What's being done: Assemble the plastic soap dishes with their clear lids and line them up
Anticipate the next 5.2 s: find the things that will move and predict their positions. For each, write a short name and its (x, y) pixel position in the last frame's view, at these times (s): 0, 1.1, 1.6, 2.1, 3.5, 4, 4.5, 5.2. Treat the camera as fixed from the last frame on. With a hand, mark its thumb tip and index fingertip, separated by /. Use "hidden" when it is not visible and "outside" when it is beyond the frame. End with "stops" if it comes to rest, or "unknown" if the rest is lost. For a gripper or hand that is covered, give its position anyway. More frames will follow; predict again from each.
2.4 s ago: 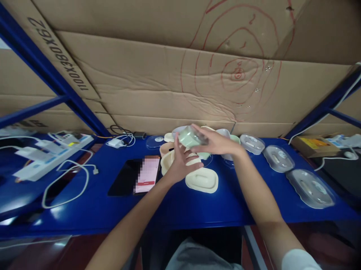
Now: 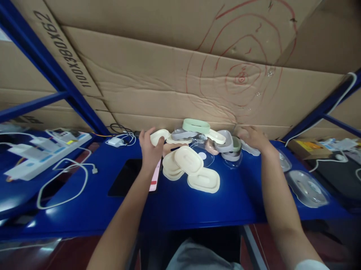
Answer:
cream soap dish base: (160, 137) (138, 148) stops
grey soap dish insert: (284, 163) (191, 145) (164, 132) (178, 136) (210, 132) stops
clear plastic lid: (284, 160) (198, 130) (195, 131) (204, 156) (204, 156) (220, 174) (223, 176) (227, 184)
cream soap dish base: hidden (187, 156) (167, 141) (175, 146) (156, 139) (154, 142) stops
grey soap dish insert: (250, 148) (250, 148) (250, 148) (250, 148) (251, 148) (248, 147) (250, 148) (210, 152)
clear plastic lid: (250, 145) (250, 145) (250, 145) (250, 145) (251, 144) (245, 142) (248, 143) (214, 149)
left hand: (163, 139)/(156, 129) (185, 146)/(189, 139) (163, 132)/(156, 133) (174, 137)/(171, 129) (160, 140)/(151, 131) (214, 176)/(218, 163) (218, 187)/(227, 182) (216, 176)/(205, 144)
right hand: (238, 134)/(241, 128) (195, 144)/(191, 119) (185, 132)/(178, 114) (184, 150)/(176, 141) (238, 136)/(244, 128) (235, 139)/(236, 134) (247, 142)/(248, 139) (215, 165)/(222, 140)

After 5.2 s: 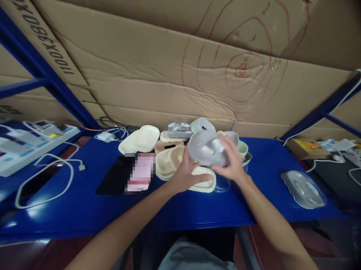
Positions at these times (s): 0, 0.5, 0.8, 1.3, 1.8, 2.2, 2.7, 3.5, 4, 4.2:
grey soap dish insert: (206, 150) (181, 138) (161, 132) (197, 149) (218, 133) stops
clear plastic lid: (210, 147) (220, 142) (202, 149) (202, 152) stops
cream soap dish base: hidden (174, 145) (159, 139) (191, 155) (180, 138) (184, 140) (198, 159) (190, 150) (200, 151) (199, 148)
cream soap dish base: (179, 157) (179, 157) (179, 157) (179, 157) (179, 157) (179, 157) (179, 157) (181, 178) (180, 187) (185, 185)
left hand: (211, 177)/(201, 141) (181, 143)/(171, 137) (163, 132)/(152, 135) (203, 162)/(187, 141) (189, 147)/(170, 132) (188, 148)/(179, 133) (193, 156)/(195, 146) (218, 199)/(208, 196) (210, 191)/(207, 193) (212, 193)/(208, 192)
right hand: (211, 164)/(220, 138) (217, 153)/(225, 133) (203, 159)/(206, 142) (204, 168)/(200, 152) (228, 145)/(219, 139) (214, 154)/(208, 145) (208, 158)/(205, 153) (199, 159)/(197, 155) (200, 161)/(195, 159) (201, 162)/(193, 160)

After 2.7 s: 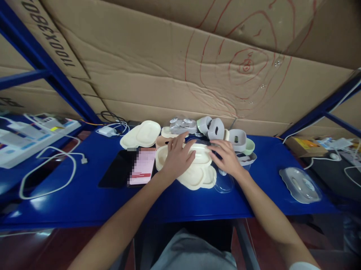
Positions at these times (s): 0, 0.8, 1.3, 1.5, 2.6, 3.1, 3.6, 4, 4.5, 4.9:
clear plastic lid: (224, 181) (224, 181) (224, 181) (224, 181) (224, 173) (229, 175) stops
cream soap dish base: (200, 154) (191, 146) (201, 147) (200, 144) (199, 153) stops
grey soap dish insert: (300, 186) (300, 186) (300, 186) (300, 186) (300, 186) (300, 186) (300, 186) (297, 185) (244, 165) (195, 147)
clear plastic lid: (301, 183) (301, 183) (301, 183) (301, 183) (301, 183) (301, 183) (301, 183) (297, 180) (243, 158) (198, 140)
cream soap dish base: (191, 175) (183, 173) (180, 181) (186, 180) (193, 189) (173, 142) (139, 161) stops
left hand: (194, 151)/(197, 142) (218, 193)/(209, 190) (210, 185)/(208, 188) (213, 188)/(209, 186) (199, 172)/(207, 174) (160, 136)/(163, 130) (167, 139)/(168, 139) (175, 138)/(175, 139) (204, 166)/(206, 149) (198, 158)/(186, 127)
right hand: (209, 154)/(206, 149) (201, 155)/(198, 151) (201, 157)/(196, 155) (202, 158)/(194, 156) (219, 183)/(219, 169) (225, 188)/(224, 176) (224, 190)/(226, 175) (276, 179)/(293, 172) unknown

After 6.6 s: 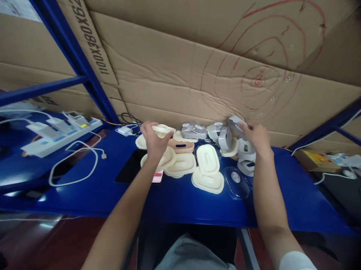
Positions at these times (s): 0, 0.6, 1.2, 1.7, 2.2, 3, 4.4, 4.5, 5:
grey soap dish insert: (237, 126) (239, 141) (239, 142) (239, 142) (239, 142) (239, 142) (240, 138) (244, 135) (221, 193)
cream soap dish base: (162, 130) (162, 157) (136, 153) (126, 160) (123, 163) stops
cream soap dish base: (208, 181) (208, 181) (208, 181) (208, 181) (208, 181) (208, 181) (210, 196) (210, 196) (201, 200)
cream soap dish base: (160, 160) (165, 161) (141, 158) (128, 164) (124, 167) stops
left hand: (172, 133)/(159, 123) (163, 167)/(161, 151) (143, 162)/(133, 154) (133, 167)/(118, 155) (160, 176)/(155, 166) (180, 176)/(181, 167) (201, 211)/(204, 206) (200, 212)/(203, 207) (193, 214)/(199, 204)
right hand: (240, 124)/(241, 127) (236, 139)/(234, 132) (234, 198)/(231, 185) (238, 195)/(236, 187) (237, 196)/(236, 186) (237, 194)/(242, 183) (239, 146)/(237, 142) (243, 144)/(241, 139) (234, 217)/(230, 209)

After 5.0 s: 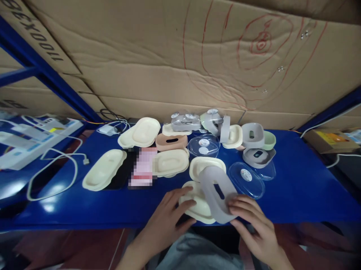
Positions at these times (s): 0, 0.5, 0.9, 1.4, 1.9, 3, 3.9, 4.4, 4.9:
clear plastic lid: (246, 180) (246, 180) (246, 180) (243, 180) (200, 203) (301, 206) (298, 174) stops
cream soap dish base: (207, 166) (207, 166) (207, 166) (207, 166) (207, 166) (207, 166) (201, 180) (201, 180) (195, 199)
grey soap dish insert: (218, 194) (202, 199) (200, 198) (202, 203) (201, 207) (300, 210) (297, 178) stops
grey soap dish insert: (259, 157) (259, 157) (259, 157) (259, 157) (259, 157) (259, 157) (256, 158) (224, 185) (226, 182)
left hand: (189, 217)/(194, 207) (189, 214)/(192, 204) (191, 215)/(195, 197) (190, 218)/(197, 198) (194, 223)/(190, 188) (185, 194)/(189, 179) (192, 195)/(197, 192) (189, 195)/(195, 191) (181, 218)/(188, 209)
right hand: (234, 220)/(229, 213) (210, 221)/(202, 210) (204, 222)/(195, 211) (246, 195)/(249, 179) (211, 224)/(202, 209) (297, 224)/(315, 214) (265, 169)/(265, 165) (245, 196)/(248, 177) (236, 200)/(232, 191)

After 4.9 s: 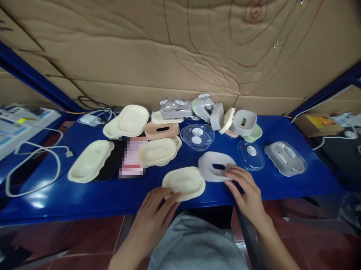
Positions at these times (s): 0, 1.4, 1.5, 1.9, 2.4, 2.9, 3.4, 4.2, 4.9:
clear plastic lid: (287, 156) (287, 156) (287, 156) (287, 156) (287, 156) (287, 156) (287, 156) (287, 156) (289, 131)
cream soap dish base: (184, 184) (193, 186) (193, 185) (192, 186) hidden hidden hidden hidden hidden
grey soap dish insert: (285, 160) (285, 160) (285, 160) (285, 160) (285, 160) (285, 160) (285, 160) (285, 160) (288, 134)
grey soap dish insert: (217, 167) (194, 188) (194, 186) (194, 187) (190, 191) (190, 193) (192, 192) (270, 172) (272, 139)
clear plastic lid: (251, 154) (217, 161) (221, 164) (238, 169) (186, 190) (185, 192) (189, 191) (271, 169) (273, 136)
left hand: (174, 202)/(181, 194) (182, 199)/(182, 176) (182, 200)/(184, 179) (182, 201)/(185, 179) (182, 201)/(181, 175) (183, 204)/(183, 177) (184, 203)/(185, 178) (184, 197)/(188, 188) (184, 194)/(189, 188)
right hand: (227, 183)/(223, 175) (229, 175)/(226, 168) (223, 171)/(223, 159) (237, 179)/(238, 160) (195, 205)/(186, 189) (195, 210)/(185, 193) (195, 209)/(190, 191) (270, 178)/(279, 165) (269, 141)/(269, 129)

